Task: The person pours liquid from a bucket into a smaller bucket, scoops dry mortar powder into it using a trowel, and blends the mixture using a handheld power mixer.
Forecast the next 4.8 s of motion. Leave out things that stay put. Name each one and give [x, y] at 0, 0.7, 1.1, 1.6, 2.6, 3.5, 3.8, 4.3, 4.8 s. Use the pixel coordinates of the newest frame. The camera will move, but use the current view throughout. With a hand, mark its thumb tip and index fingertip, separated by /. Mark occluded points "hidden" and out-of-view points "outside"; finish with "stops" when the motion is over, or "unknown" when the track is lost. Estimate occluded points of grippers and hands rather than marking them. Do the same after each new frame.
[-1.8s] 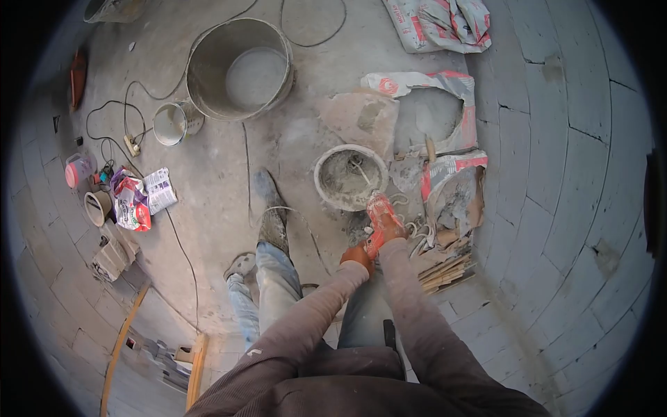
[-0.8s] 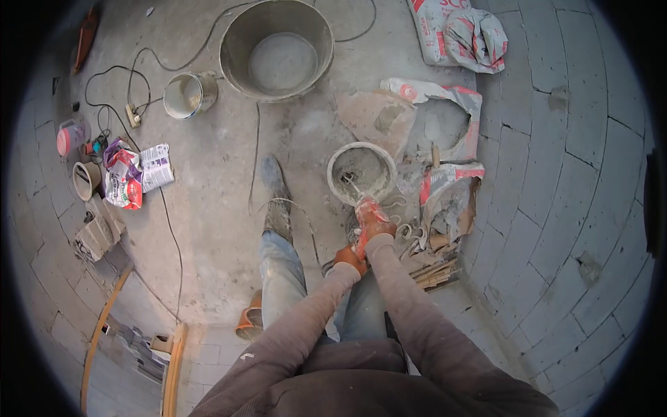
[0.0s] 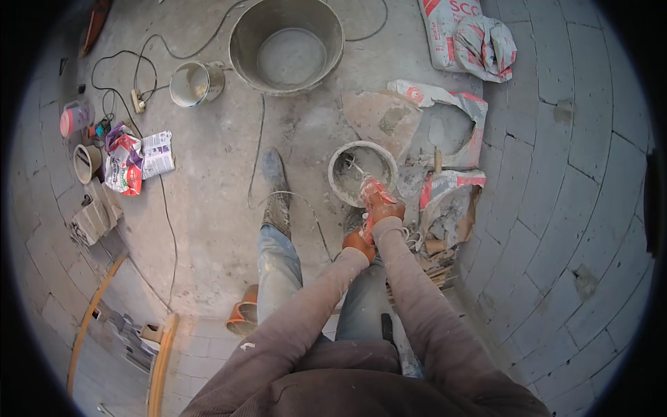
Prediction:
red handheld power mixer: [372, 193] [387, 193] [399, 202] [393, 215] [381, 195] [371, 203] [378, 199] [383, 213] [372, 205]
left hand: [375, 245]/[364, 230] [389, 246]/[379, 230] [399, 248]/[386, 236] [392, 263]/[378, 249] [384, 247]/[374, 234] [376, 252]/[364, 240] [377, 252]/[370, 238] [380, 261]/[368, 248] [375, 255]/[363, 243]
right hand: [371, 195]/[385, 203] [389, 198]/[401, 200] [402, 204]/[411, 209] [391, 220]/[404, 225] [379, 201]/[389, 207] [369, 209]/[385, 216] [377, 205]/[390, 211] [379, 217]/[391, 223] [370, 210]/[383, 218]

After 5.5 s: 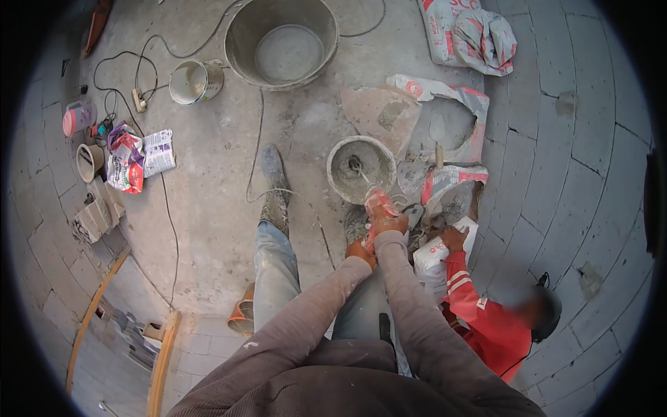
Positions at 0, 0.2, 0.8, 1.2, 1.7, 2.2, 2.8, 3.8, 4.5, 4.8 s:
red handheld power mixer: [378, 204] [377, 207] [368, 201] [376, 195] [380, 201] [377, 209] [369, 198] [390, 217] [376, 190] [396, 195]
left hand: [378, 250]/[364, 241] [376, 254]/[364, 241] [372, 248]/[361, 241] [376, 249]/[366, 234] [376, 251]/[367, 237] [376, 256]/[364, 244] [369, 253]/[362, 241] [387, 267]/[375, 250] [377, 240]/[368, 229] [393, 245]/[381, 229]
right hand: [373, 206]/[387, 213] [372, 209]/[390, 216] [365, 205]/[381, 210] [375, 200]/[385, 206] [378, 204]/[395, 212] [374, 211]/[388, 218] [368, 203]/[384, 211] [392, 221]/[402, 227] [377, 191]/[384, 197] [397, 199]/[409, 205]

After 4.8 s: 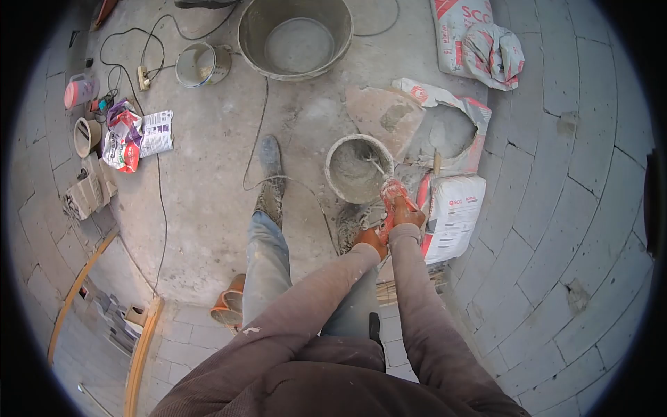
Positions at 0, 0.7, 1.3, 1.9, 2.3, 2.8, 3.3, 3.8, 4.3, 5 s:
red handheld power mixer: [394, 195] [368, 192] [399, 211] [373, 225] [375, 195] [390, 206] [370, 206] [378, 201] [382, 216] [375, 197]
left hand: [387, 245]/[376, 228] [362, 244]/[353, 229] [386, 258]/[380, 241] [363, 273]/[355, 259] [373, 249]/[364, 235] [380, 256]/[370, 239] [366, 255]/[358, 243] [372, 248]/[366, 235] [374, 262]/[364, 249] [373, 249]/[365, 234]
right hand: [396, 199]/[406, 206] [369, 192]/[376, 202] [404, 212]/[409, 221] [376, 232]/[379, 233] [378, 201]/[384, 204] [389, 206]/[400, 217] [374, 207]/[388, 219] [384, 204]/[393, 213] [383, 215]/[396, 228] [380, 201]/[388, 208]

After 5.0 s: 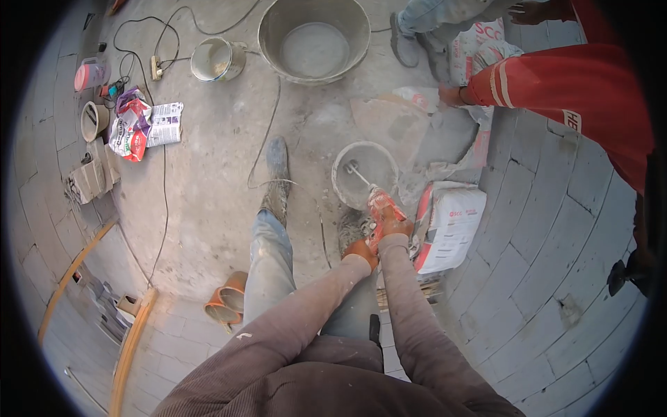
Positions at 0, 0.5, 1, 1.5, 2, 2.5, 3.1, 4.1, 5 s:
red handheld power mixer: [380, 203] [400, 202] [383, 223] [375, 203] [391, 202] [385, 216] [378, 207] [386, 213] [381, 193]
left hand: [375, 254]/[368, 239] [395, 249]/[385, 235] [376, 269]/[367, 257] [372, 253]/[365, 241] [381, 251]/[376, 239] [378, 259]/[372, 248] [374, 256]/[367, 247] [381, 259]/[370, 247] [382, 247]/[374, 233]
right hand: [386, 208]/[393, 215] [403, 204]/[413, 211] [384, 225]/[398, 232] [378, 207]/[388, 216] [394, 206]/[401, 216] [383, 216]/[398, 223] [378, 208]/[393, 216] [386, 213]/[404, 220] [383, 198]/[394, 205]

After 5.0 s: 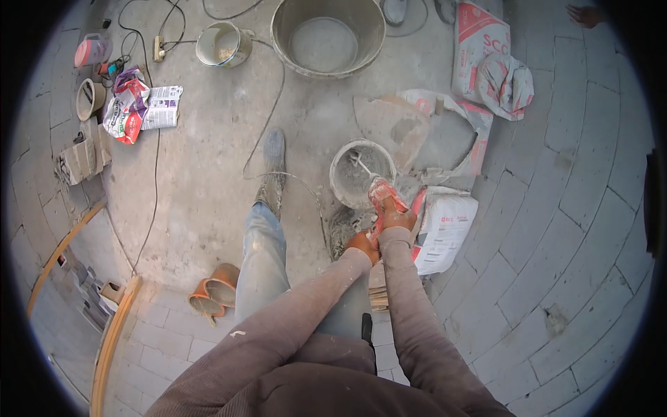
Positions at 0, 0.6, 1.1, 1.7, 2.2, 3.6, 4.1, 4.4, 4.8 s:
red handheld power mixer: [382, 194] [386, 219] [378, 200] [393, 208] [377, 223] [376, 218] [378, 201] [383, 210] [376, 216]
left hand: [380, 247]/[372, 233] [380, 263]/[365, 252] [373, 252]/[363, 241] [384, 256]/[370, 240] [369, 264]/[358, 256] [365, 264]/[353, 248] [369, 254]/[358, 238] [373, 256]/[359, 243] [363, 262]/[353, 248]
right hand: [385, 199]/[395, 206] [385, 219]/[397, 227] [381, 201]/[392, 211] [395, 210]/[404, 216] [374, 222]/[384, 229] [377, 218]/[386, 228] [378, 206]/[384, 212] [382, 213]/[390, 217] [376, 219]/[386, 225]

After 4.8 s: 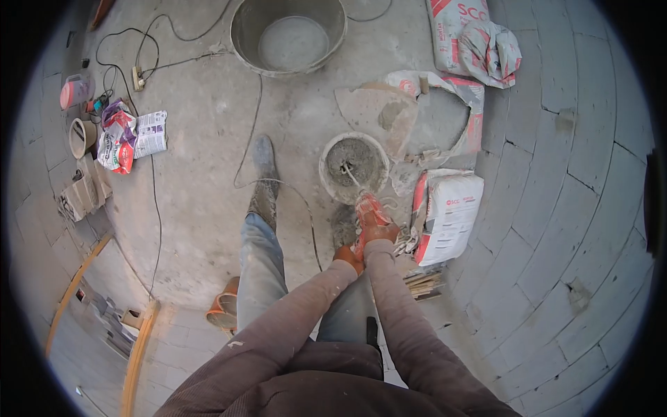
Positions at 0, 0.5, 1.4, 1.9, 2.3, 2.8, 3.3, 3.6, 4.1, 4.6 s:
red handheld power mixer: [369, 210] [373, 208] [374, 209] [386, 207] [383, 213] [362, 212] [372, 190] [375, 206] [357, 199] [371, 213]
left hand: [363, 259]/[351, 246] [368, 257]/[352, 241] [367, 251]/[354, 239] [378, 254]/[363, 242] [373, 257]/[359, 244] [362, 260]/[347, 247] [376, 243]/[359, 233] [371, 255]/[357, 241] [364, 251]/[351, 240] [368, 258]/[354, 248]
right hand: [366, 213]/[380, 217] [373, 206]/[381, 214] [372, 207]/[377, 208] [385, 211]/[389, 210] [380, 211]/[390, 219] [362, 215]/[372, 220] [368, 191]/[378, 196] [366, 209]/[387, 217] [353, 204]/[368, 209] [365, 216]/[379, 223]

